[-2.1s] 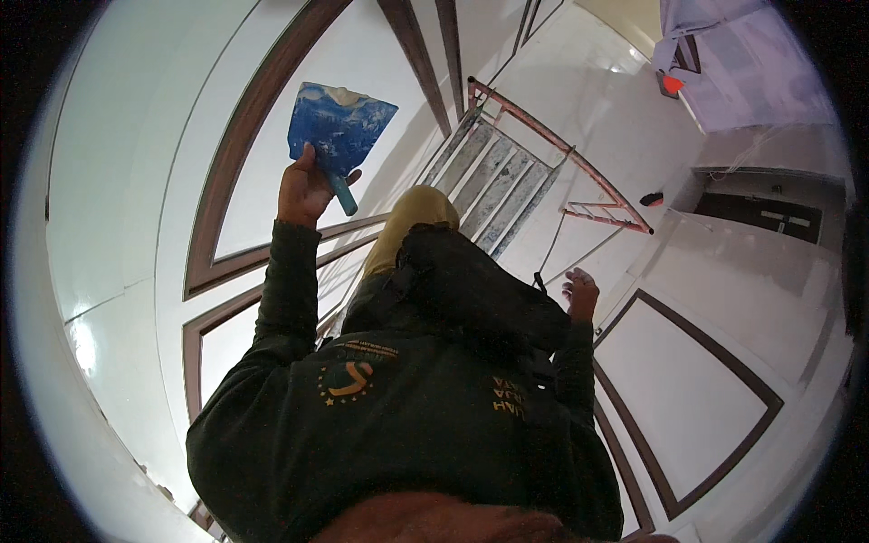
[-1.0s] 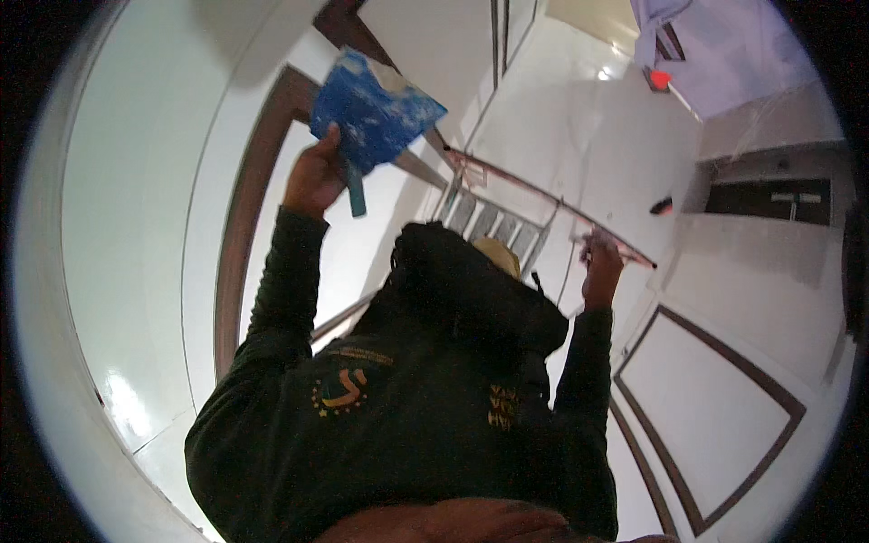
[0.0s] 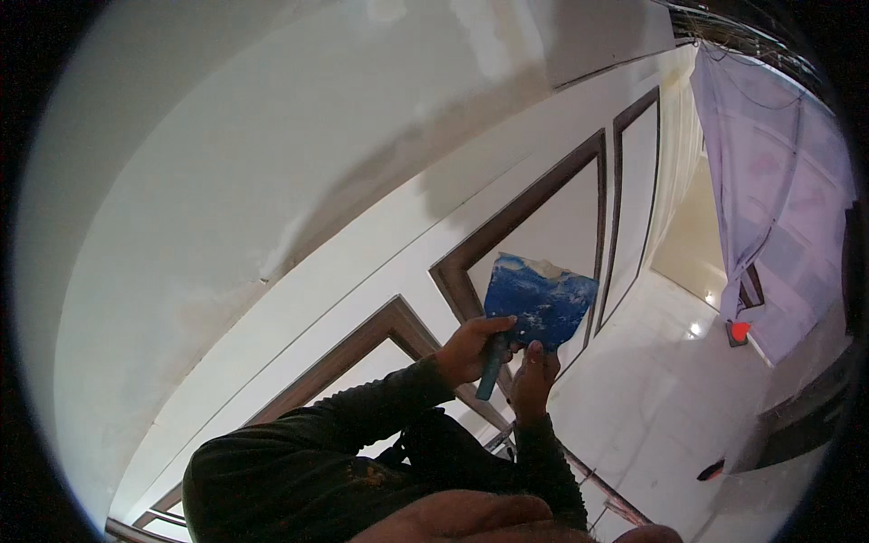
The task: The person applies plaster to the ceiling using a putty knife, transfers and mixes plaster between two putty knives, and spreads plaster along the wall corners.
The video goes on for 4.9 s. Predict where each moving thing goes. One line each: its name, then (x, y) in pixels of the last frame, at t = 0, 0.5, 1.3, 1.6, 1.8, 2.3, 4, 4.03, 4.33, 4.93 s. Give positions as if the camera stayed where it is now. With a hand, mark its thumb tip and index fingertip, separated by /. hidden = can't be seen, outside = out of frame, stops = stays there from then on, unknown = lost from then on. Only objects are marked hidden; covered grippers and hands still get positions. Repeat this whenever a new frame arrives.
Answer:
wide blue plastic scraper: (539, 301) (641, 173) (510, 0) outside outside outside (521, 18) (516, 8) (518, 11) (522, 142)
narrow putty knife with teal handle: (494, 361) (456, 310) (369, 360) (375, 358) (380, 357) (385, 355) (400, 359) (400, 360) (404, 365) (408, 364)
left hand: (514, 313)/(522, 322) (467, 304)/(478, 300) (373, 344)/(385, 349) (380, 342)/(392, 348) (385, 340)/(395, 346) (392, 339)/(403, 346) (409, 344)/(419, 353) (409, 344)/(419, 353) (413, 349)/(423, 357) (417, 351)/(424, 359)
right hand: (536, 339)/(533, 327) (606, 207)/(628, 183) (546, 40)/outside (544, 32)/outside (538, 30)/outside (544, 25)/outside (558, 61)/(539, 16) (556, 45)/(535, 1) (551, 19)/outside (532, 184)/(523, 142)

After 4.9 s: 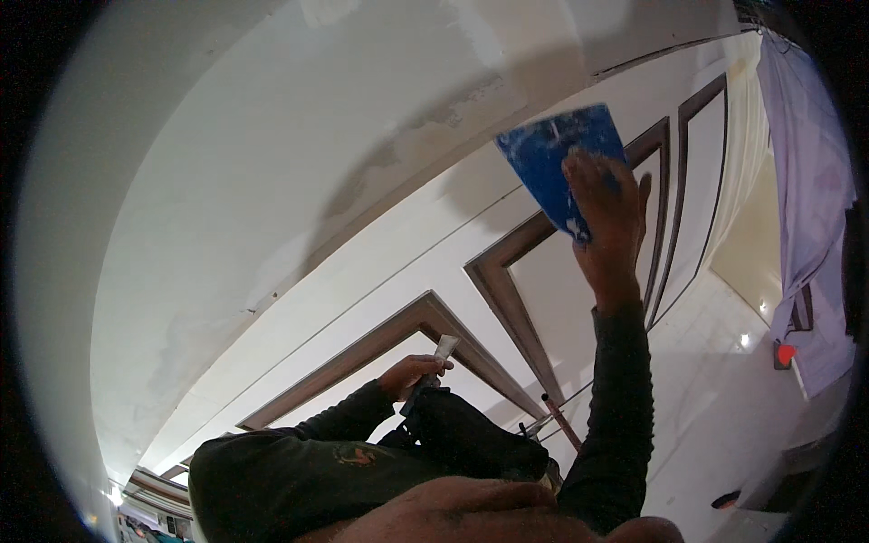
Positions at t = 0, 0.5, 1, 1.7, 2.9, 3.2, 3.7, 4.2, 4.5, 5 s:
wide blue plastic scraper: (563, 160) (550, 24) (542, 144) (599, 180) (586, 126) (558, 138) (545, 159) (534, 198) (596, 135) (580, 121)
narrow putty knife with teal handle: (430, 372) (424, 372) (427, 375) (420, 379) (411, 378) (416, 377) (423, 380) (427, 378) stops
left hand: (440, 361)/(449, 367) (431, 362)/(440, 367) (435, 366)/(444, 373) (426, 375)/(435, 379) (414, 375)/(424, 378) (419, 376)/(429, 380) (427, 378)/(435, 385) (430, 379)/(439, 383) stops
right hand: (574, 210)/(564, 163) (590, 34)/outside (578, 184)/(549, 141) (574, 194)/(605, 188) (548, 142)/(577, 133) (523, 158)/(555, 143) (507, 174)/(532, 163) (508, 228)/(538, 206) (594, 166)/(602, 156) (578, 136)/(586, 140)

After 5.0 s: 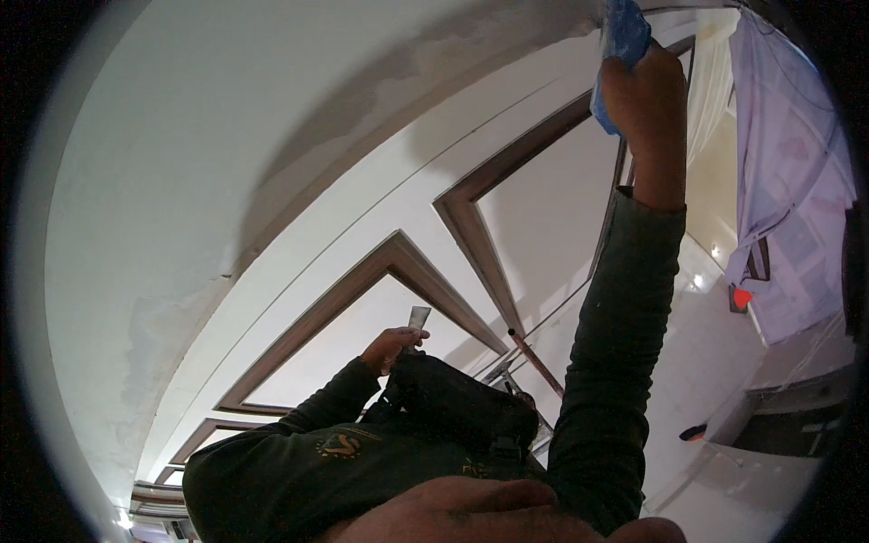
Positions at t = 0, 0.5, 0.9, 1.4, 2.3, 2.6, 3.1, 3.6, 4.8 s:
wide blue plastic scraper: (621, 48) (571, 31) (559, 87) (635, 57) (625, 58) (613, 36) (629, 43) (434, 85) (457, 125)
narrow putty knife with teal handle: (413, 333) (411, 332) (412, 330) (413, 328) (414, 330) (415, 330) (417, 329) (419, 326) (375, 348)
left hand: (418, 333)/(427, 337) (416, 333)/(425, 338) (416, 332)/(424, 337) (418, 332)/(426, 337) (419, 332)/(428, 338) (420, 332)/(428, 337) (421, 332)/(429, 336) (423, 331)/(431, 335) (376, 353)/(383, 353)
right hand: (620, 62)/(622, 69) (561, 72)/(568, 75) (543, 147)/(553, 115) (644, 58)/(643, 66) (637, 55)/(634, 59) (624, 32)/(629, 43) (646, 41)/(642, 48) (424, 178)/(457, 71) (434, 159)/(441, 141)

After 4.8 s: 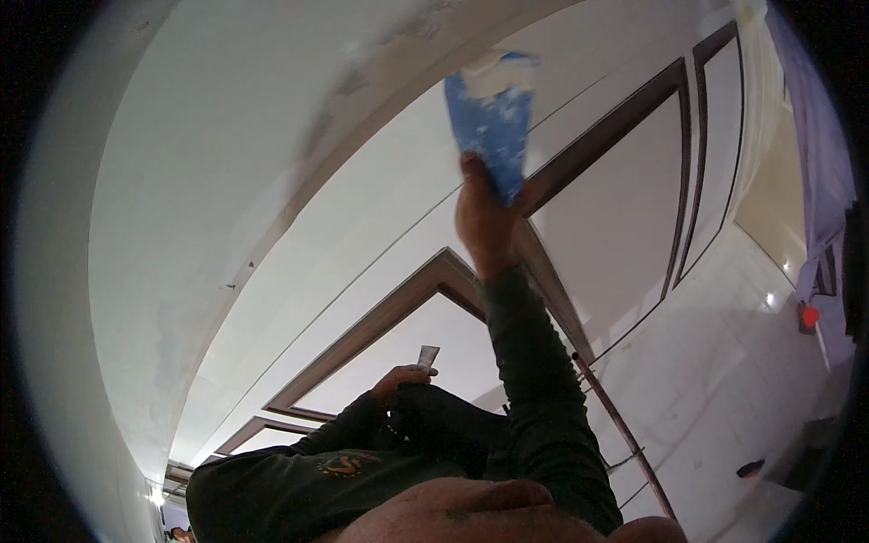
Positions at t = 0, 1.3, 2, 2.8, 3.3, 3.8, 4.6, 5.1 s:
wide blue plastic scraper: (493, 119) (605, 94) (479, 143) (481, 172) (343, 229) (409, 259) (533, 310) (580, 317)
narrow putty knife with teal handle: (424, 365) (416, 377) (411, 379) (413, 385) (408, 387) (410, 388) (263, 337) (305, 296)
left hand: (423, 371)/(433, 371) (421, 394)/(430, 389) (414, 386)/(423, 387) (416, 395)/(425, 396) (410, 403)/(418, 398) (416, 401)/(425, 400) (267, 339)/(261, 317) (304, 279)/(307, 250)
right hand: (470, 159)/(477, 139) (548, 111)/(601, 112) (439, 169)/(468, 160) (420, 189)/(442, 180) (319, 263)/(340, 233) (350, 280)/(405, 262) (481, 325)/(534, 335) (513, 360)/(627, 327)

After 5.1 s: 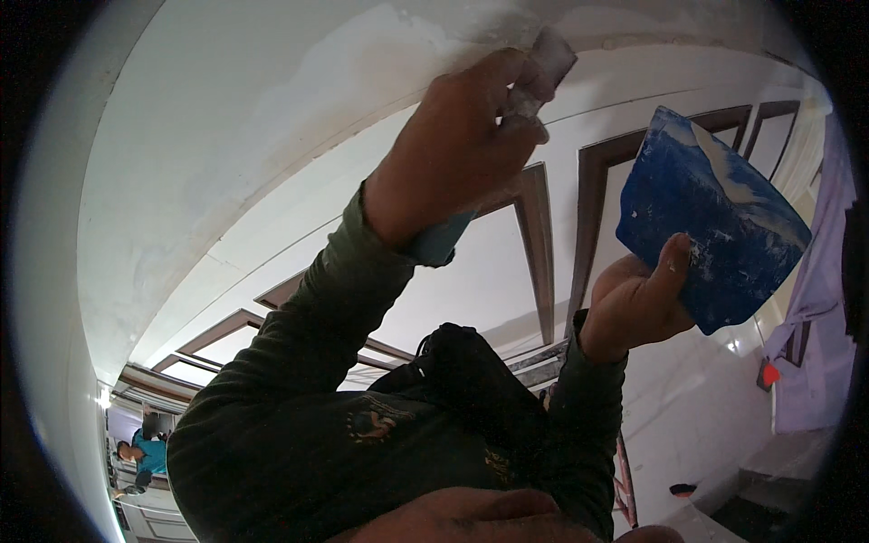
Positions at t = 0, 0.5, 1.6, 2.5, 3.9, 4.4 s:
wide blue plastic scraper: (709, 220) (657, 188) (642, 109) (687, 128) (377, 130) (707, 118)
narrow putty knife with teal handle: (508, 129) (505, 121) (347, 274) (373, 278) hidden (401, 284)
left hand: (525, 112)/(535, 90) (523, 117)/(534, 93) (349, 290)/(355, 295) (375, 281)/(381, 288) (407, 280)/(412, 287) (395, 295)/(401, 300)
right hand: (680, 231)/(720, 244) (626, 209)/(667, 219) (559, 92)/(592, 99) (665, 139)/(673, 136) (362, 190)/(382, 126) (714, 134)/(703, 139)

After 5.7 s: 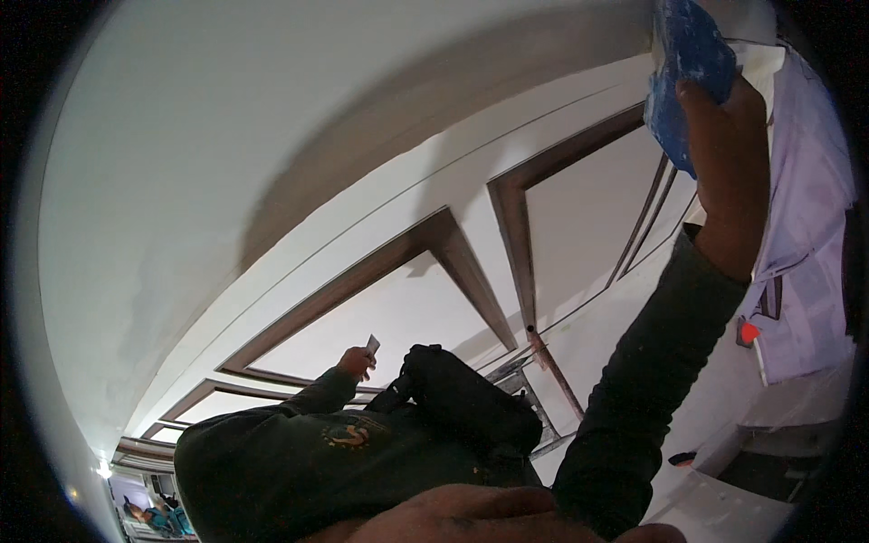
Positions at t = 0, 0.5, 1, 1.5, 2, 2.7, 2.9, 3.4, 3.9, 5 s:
wide blue plastic scraper: (686, 81) (401, 111) (304, 278) (736, 81) (290, 301) (686, 128) (682, 111) (498, 118) (674, 123) (587, 182)
narrow putty knife with teal handle: (369, 352) (368, 346) (356, 357) (360, 360) (347, 368) (332, 376) (314, 388) (320, 382) (330, 382) (335, 370)
left hand: (370, 361)/(373, 363) (365, 354)/(372, 357) (363, 349)/(363, 363) (360, 372)/(364, 376) (372, 358)/(370, 369) (326, 393)/(328, 392) (319, 398)/(321, 396) (320, 397)/(322, 395) (332, 398)/(331, 398) (331, 381)/(336, 382)
right hand: (687, 80)/(687, 76) (387, 225)/(427, 119) (324, 357)/(319, 278) (736, 86)/(728, 78) (300, 366)/(272, 306) (662, 142)/(669, 131) (670, 130)/(684, 125) (486, 126)/(504, 100) (635, 140)/(642, 125) (562, 204)/(599, 194)

